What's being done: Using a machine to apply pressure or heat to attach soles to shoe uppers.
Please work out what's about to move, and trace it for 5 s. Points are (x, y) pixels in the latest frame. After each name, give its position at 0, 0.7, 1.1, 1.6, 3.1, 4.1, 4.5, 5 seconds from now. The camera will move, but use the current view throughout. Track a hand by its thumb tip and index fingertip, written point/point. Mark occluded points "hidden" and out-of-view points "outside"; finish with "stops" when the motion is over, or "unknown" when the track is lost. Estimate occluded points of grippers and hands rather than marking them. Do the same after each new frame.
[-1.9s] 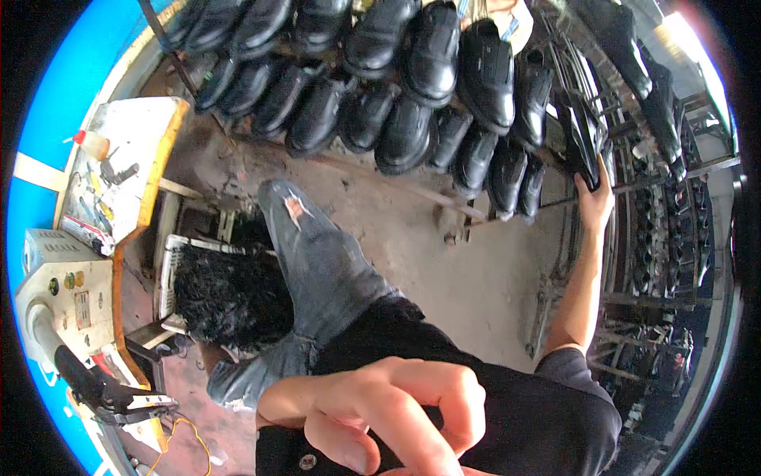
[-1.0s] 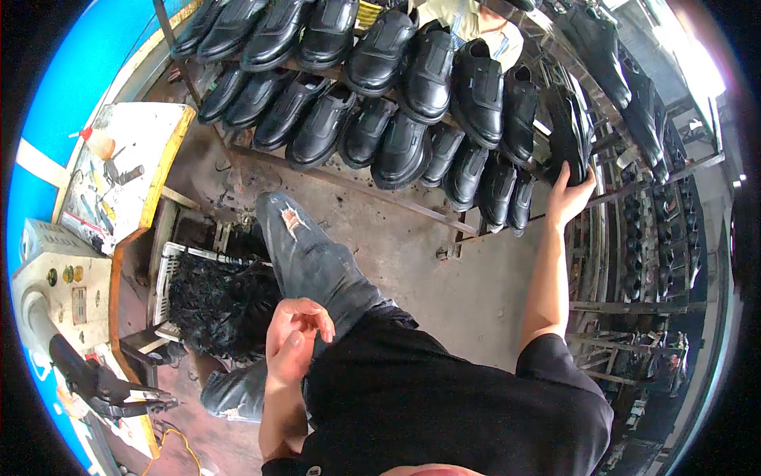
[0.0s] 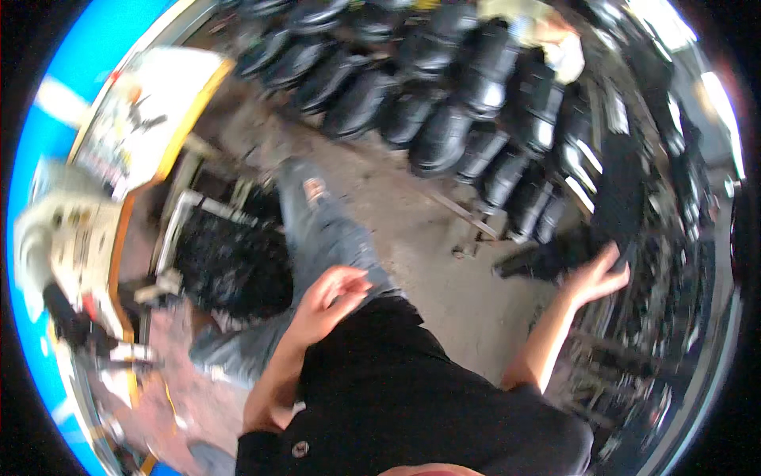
black leather shoe: (618, 196) (236, 120) (267, 164) (235, 266) (185, 334) (231, 274) (202, 255) (194, 332)
black leather shoe: (545, 258) (256, 230) (110, 168) (104, 230) stops
left hand: (364, 300)/(365, 273) (307, 253)/(272, 234) (155, 176)/(154, 169) (226, 341)/(175, 313) (206, 347)/(156, 325) (218, 345)/(196, 320) (211, 334)/(191, 320) (189, 388)/(181, 365)
right hand: (616, 249)/(622, 254) (351, 152)/(367, 120) (374, 162)/(366, 126) (300, 213)/(288, 176) (212, 327)/(162, 297) (294, 230)/(240, 178) (246, 251)/(195, 133) (229, 311)/(174, 228)

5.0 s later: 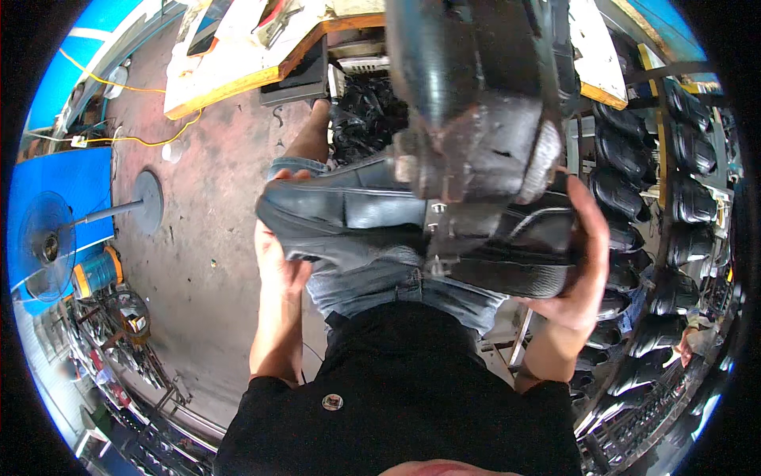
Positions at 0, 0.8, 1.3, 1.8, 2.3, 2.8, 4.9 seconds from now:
black leather shoe: (410, 226) (441, 239) (432, 231) (460, 230) (456, 223) (438, 214) hidden
black leather shoe: (566, 59) (566, 59) (566, 59) (566, 59) (566, 59) (566, 59) (568, 33)
left hand: (279, 226)/(285, 180) (402, 258)/(387, 190) (415, 272)/(375, 186) (423, 271)/(387, 182) (432, 268)/(408, 175) (409, 269)/(394, 180) (430, 263)/(439, 234)
right hand: (506, 296)/(567, 183) (430, 292)/(467, 168) (442, 261)/(460, 193) (493, 266)/(516, 197) (412, 260)/(500, 165) (416, 268)/(472, 161) (584, 107)/(614, 85)

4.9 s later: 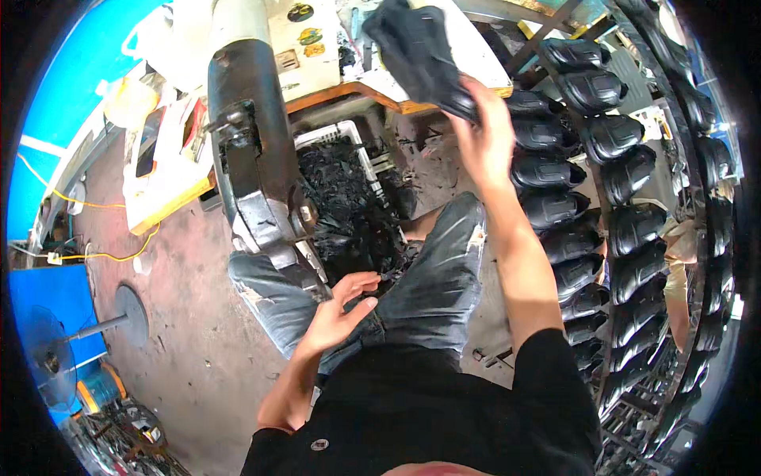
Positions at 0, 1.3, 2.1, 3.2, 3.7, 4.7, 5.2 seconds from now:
black leather shoe: (419, 57) (355, 262) (343, 273) (389, 241) (385, 252) (338, 277) (335, 292)
left hand: (375, 303)/(375, 276) (263, 323)/(222, 257) (347, 304)/(319, 247) (337, 299)/(309, 244) (300, 296)/(284, 258) (342, 316)/(305, 251) (343, 333)/(293, 268)
right hand: (453, 114)/(467, 82) (443, 265)/(454, 207) (354, 294)/(357, 234) (466, 257)/(464, 177) (476, 275)/(481, 168) (349, 317)/(337, 211) (367, 322)/(352, 254)

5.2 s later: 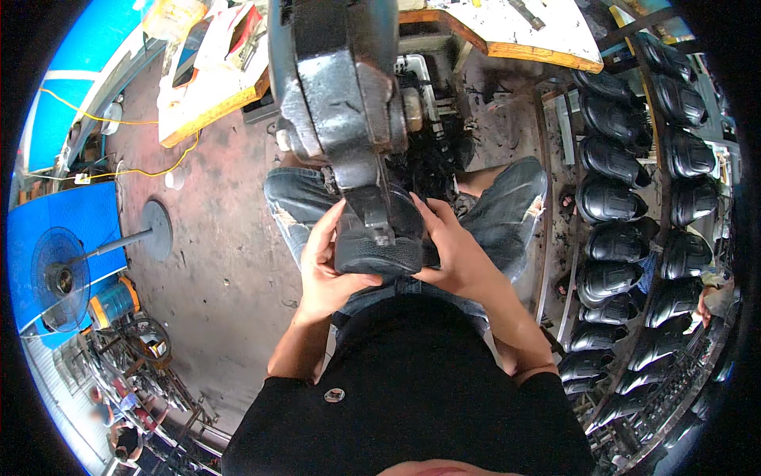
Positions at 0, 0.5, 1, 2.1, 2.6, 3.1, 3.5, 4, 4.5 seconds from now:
black leather shoe: (383, 232) (403, 207) (407, 184) (369, 262) (352, 268) (361, 224) (441, 217) (482, 202) (489, 242)
left hand: (382, 281)/(339, 197) (403, 274)/(366, 189) (427, 258)/(353, 167) (335, 259)/(371, 216) (315, 259)/(364, 215) (349, 215)/(325, 149) (327, 195)/(353, 180) (300, 208)/(339, 173) (438, 272)/(446, 217)
right hand: (409, 272)/(410, 193) (405, 263)/(423, 178) (407, 239)/(454, 174) (408, 240)/(403, 185) (382, 274)/(410, 179) (411, 222)/(424, 168) (493, 267)/(522, 228) (542, 255)/(575, 171) (634, 273)/(609, 219)

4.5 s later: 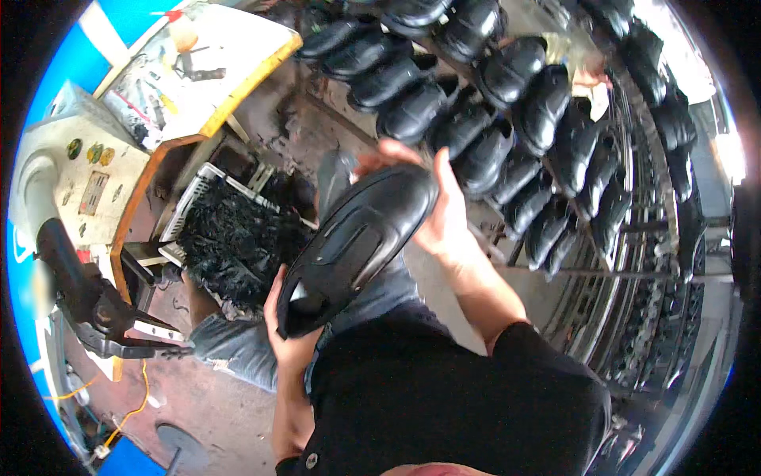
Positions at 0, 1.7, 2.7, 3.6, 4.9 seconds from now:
black leather shoe: (354, 248) (618, 248) hidden hidden hidden
black leather shoe: (333, 38) (333, 38) (340, 29) (278, 266) (205, 332)
left hand: (324, 314)/(282, 279) (326, 282)/(324, 262) (311, 297)/(298, 285) (270, 336)/(193, 307) (231, 371)/(154, 369)
right hand: (449, 147)/(378, 143) (607, 290)/(596, 278) (337, 38)/(351, 20) (371, 206)/(347, 174) (245, 325)/(202, 280)

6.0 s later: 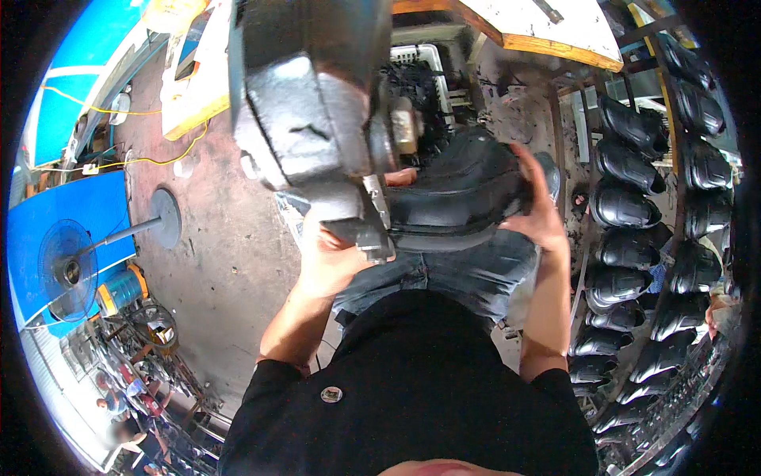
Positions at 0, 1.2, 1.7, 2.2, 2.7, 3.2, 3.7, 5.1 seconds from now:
black leather shoe: (452, 196) (339, 205) (387, 235) (406, 214) (446, 212) (577, 192) (656, 102) (630, 91)
black leather shoe: (633, 126) (633, 126) (633, 126) (633, 126) (633, 126) (633, 126) (633, 126) (485, 203)
left hand: (400, 257)/(388, 184) (247, 246)/(235, 202) (378, 260)/(367, 169) (403, 273)/(353, 179) (414, 257)/(380, 192) (429, 221)/(428, 180) (409, 245)/(408, 221) (445, 298)/(398, 146)
right hand: (498, 230)/(517, 146) (449, 277)/(513, 138) (404, 264)/(412, 139) (425, 256)/(444, 177) (541, 248)/(544, 183) (595, 257)/(615, 230) (626, 97)/(650, 101) (594, 244)/(589, 196)

